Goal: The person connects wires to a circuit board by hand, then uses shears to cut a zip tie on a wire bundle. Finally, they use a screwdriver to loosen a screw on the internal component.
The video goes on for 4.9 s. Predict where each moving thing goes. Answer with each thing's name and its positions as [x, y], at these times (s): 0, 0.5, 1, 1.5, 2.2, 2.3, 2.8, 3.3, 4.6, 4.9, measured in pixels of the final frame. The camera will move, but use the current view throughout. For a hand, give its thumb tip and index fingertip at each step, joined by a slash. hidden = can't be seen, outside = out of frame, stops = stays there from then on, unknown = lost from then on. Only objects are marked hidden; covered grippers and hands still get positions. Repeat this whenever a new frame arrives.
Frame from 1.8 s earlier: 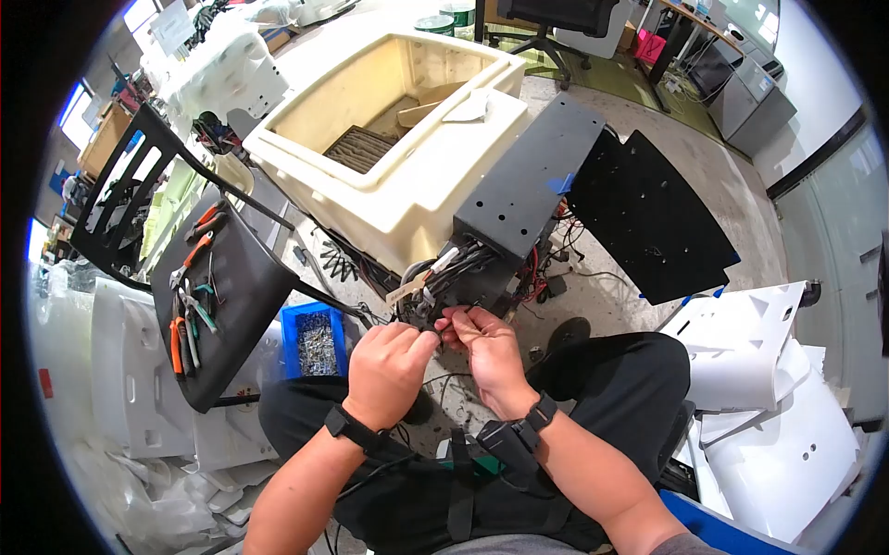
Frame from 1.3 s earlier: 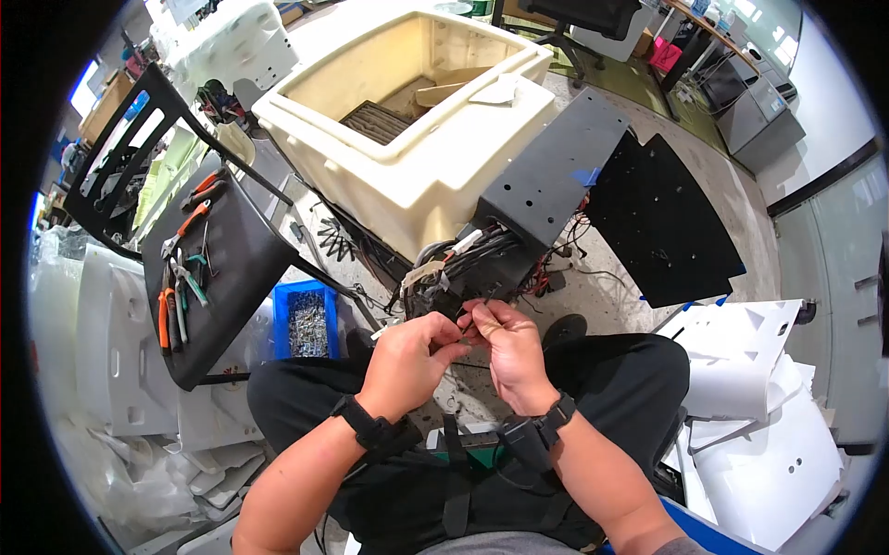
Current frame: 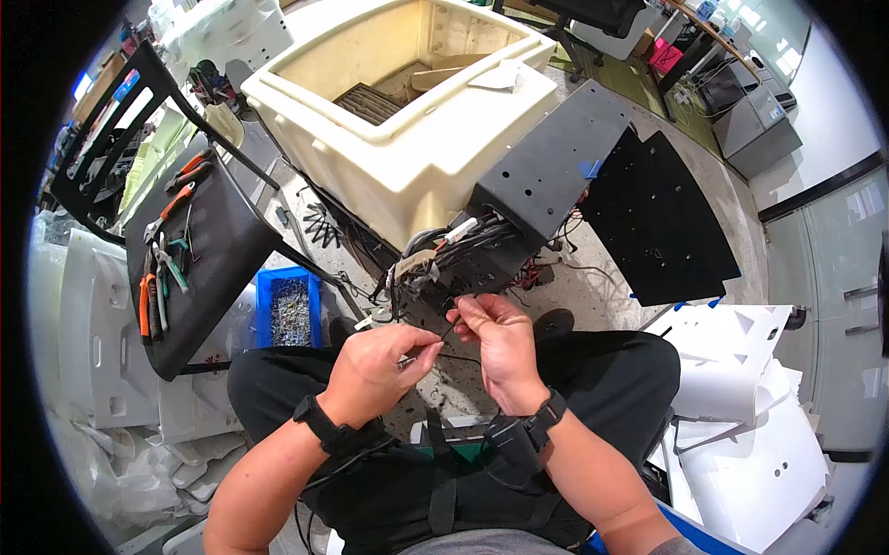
small black hex key: [449, 330] [451, 331] [447, 319] [438, 357] [210, 296] [188, 288] [194, 263] [199, 245] stops
gray and green handled shears: [163, 262] [163, 262] [163, 262] [163, 262] [163, 262] [163, 262] [163, 262] [164, 263] [155, 244] [154, 244]
left hand: [435, 352]/[430, 344] [439, 354]/[436, 346] [435, 353]/[432, 343] [417, 392]/[415, 375] [218, 347]/[210, 339] [178, 315]/[173, 310] [195, 258]/[194, 256] [184, 274]/[181, 300] [158, 267]/[153, 279] [176, 239]/[170, 229]
right hand: [464, 299]/[455, 301] [467, 298]/[458, 300] [466, 291]/[453, 292] [443, 330]/[433, 335] [355, 356]/[345, 367] [361, 359]/[354, 370] [392, 359]/[383, 368] [398, 361]/[391, 363] [404, 366]/[394, 372] [407, 365]/[398, 370]

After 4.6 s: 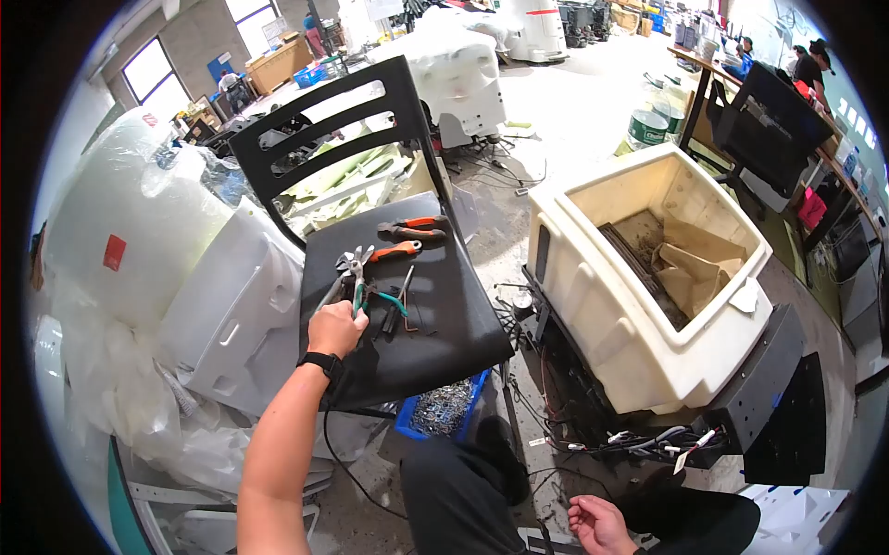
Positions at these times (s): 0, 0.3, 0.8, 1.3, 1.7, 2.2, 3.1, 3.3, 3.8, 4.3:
black-handled screwdriver: [400, 298] [400, 298] [401, 298] [384, 268] [580, 384] [637, 494] [650, 486] stops
left hand: [361, 313]/[348, 319] [407, 307]/[397, 290] [408, 316]/[381, 313] [409, 287]/[403, 299] [596, 399]/[597, 392] [634, 519]/[632, 506] [642, 513]/[644, 501] [640, 513]/[641, 502] [633, 513]/[641, 508] [635, 507]/[642, 497]
right hand: [584, 501]/[573, 502] [589, 501]/[579, 503] [588, 504]/[577, 507] [629, 496]/[617, 496] [725, 489]/[715, 486] [646, 511]/[636, 497] [656, 493]/[638, 488] [658, 492]/[640, 487] [660, 487]/[643, 482] [658, 482]/[648, 476]

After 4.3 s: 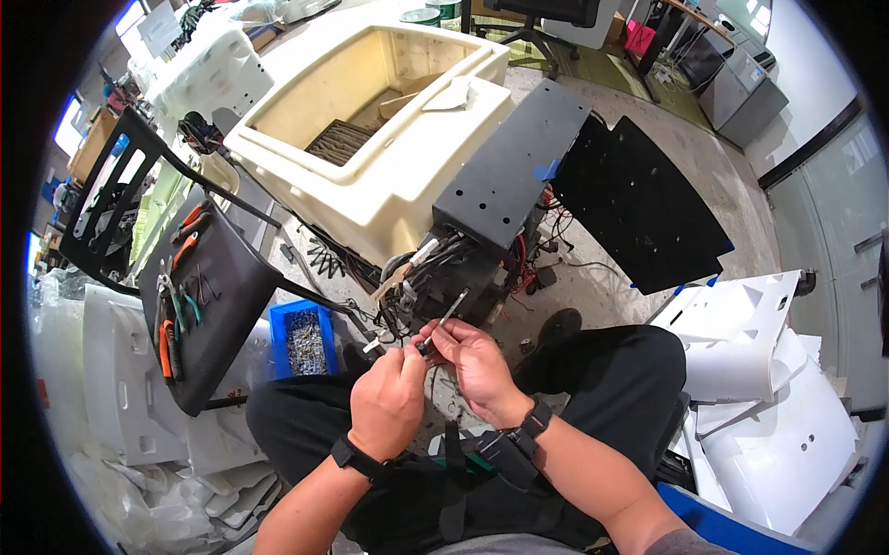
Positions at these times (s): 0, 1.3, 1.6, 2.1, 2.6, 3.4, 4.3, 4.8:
left hand: [418, 368]/[415, 353] [426, 350]/[444, 365] [427, 362]/[416, 359] [413, 344]/[431, 377] [429, 366]/[418, 356] [431, 370]/[419, 361] [431, 365]/[424, 350] [418, 360]/[424, 370]

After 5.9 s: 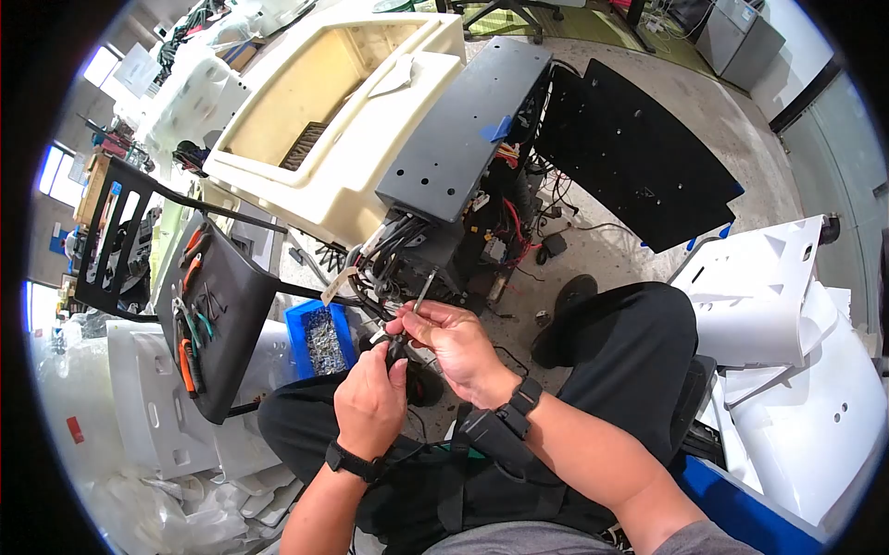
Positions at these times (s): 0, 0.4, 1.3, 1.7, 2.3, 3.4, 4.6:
left hand: [401, 361]/[384, 343] [373, 337]/[396, 361] [382, 338]/[406, 362] [400, 358]/[384, 343] [403, 356]/[392, 342] [408, 360]/[396, 348] [380, 346]/[408, 360]

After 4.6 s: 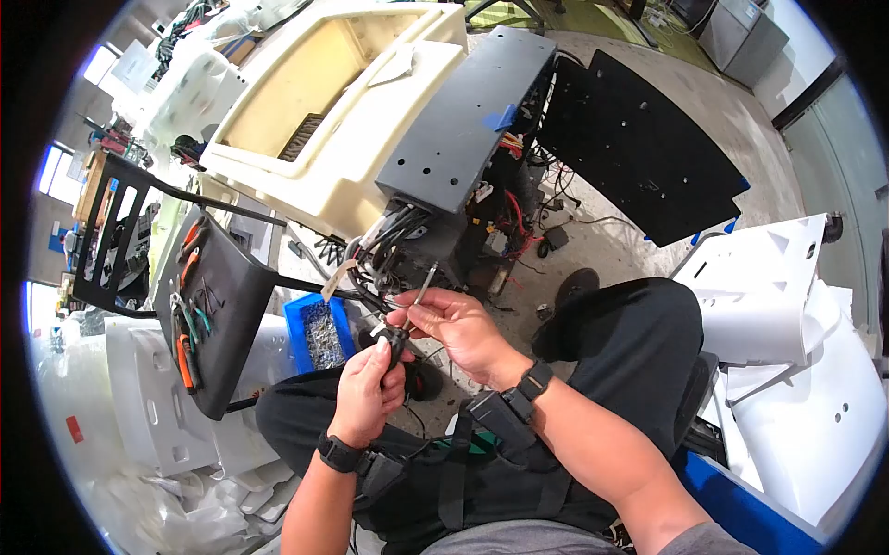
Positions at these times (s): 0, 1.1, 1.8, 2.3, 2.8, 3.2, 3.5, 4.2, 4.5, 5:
black-handled screwdriver: [408, 316] [409, 314] [409, 318] [408, 320] [402, 325] [406, 326] [398, 331] [395, 328] [399, 326] [404, 325]
left hand: [380, 341]/[408, 355] [397, 364]/[378, 347] [397, 361]/[389, 360] [378, 353]/[386, 350] [385, 357]/[389, 350] [393, 364]/[385, 353] [387, 368]/[379, 358] [388, 363]/[380, 352] stops
right hand: [410, 307]/[398, 308] [408, 303]/[397, 306] [409, 307]/[399, 306] [404, 309]/[401, 311] [438, 279]/[417, 279] [440, 269]/[426, 266] [434, 270]/[430, 269] [450, 283]/[429, 279] [450, 286]/[431, 281] [442, 290]/[423, 283]

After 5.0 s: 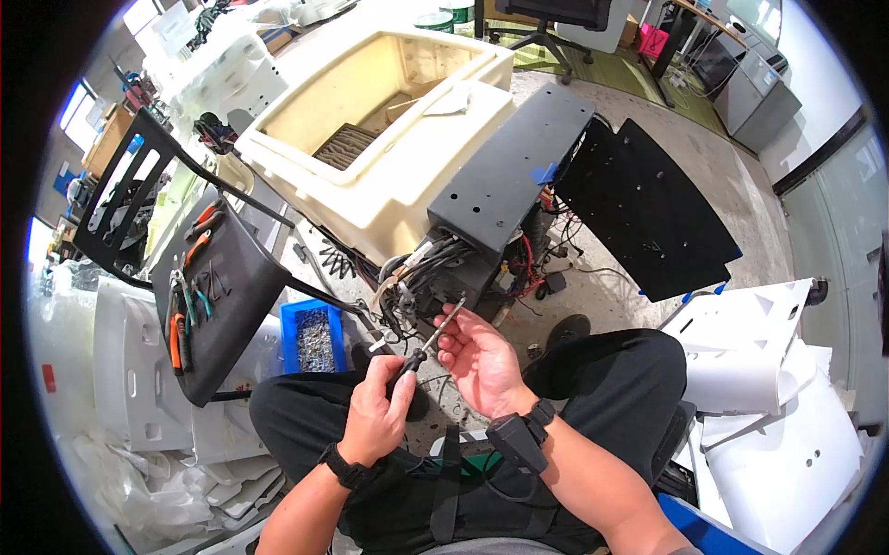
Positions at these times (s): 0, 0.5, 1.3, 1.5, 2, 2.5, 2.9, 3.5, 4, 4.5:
black-handled screwdriver: [426, 344] [425, 345] [429, 357] [456, 328] [458, 324] [408, 368] [417, 357] [415, 359] [424, 348] [417, 353]
left hand: [411, 378]/[404, 365] [411, 376]/[403, 366] [394, 396]/[376, 362] [275, 415]/[275, 400] [214, 445]/[217, 439] [365, 429]/[350, 392] [395, 412]/[385, 383] [404, 405]/[392, 375] [403, 396]/[393, 370] [400, 394]/[395, 371]
right hand: [466, 317]/[449, 308] [455, 320]/[443, 307] [474, 304]/[463, 292] [473, 303]/[452, 293] [472, 303]/[451, 291] [459, 313]/[448, 303] [455, 316]/[446, 306] [445, 323]/[436, 315] [466, 304]/[451, 295] [462, 301]/[457, 299]

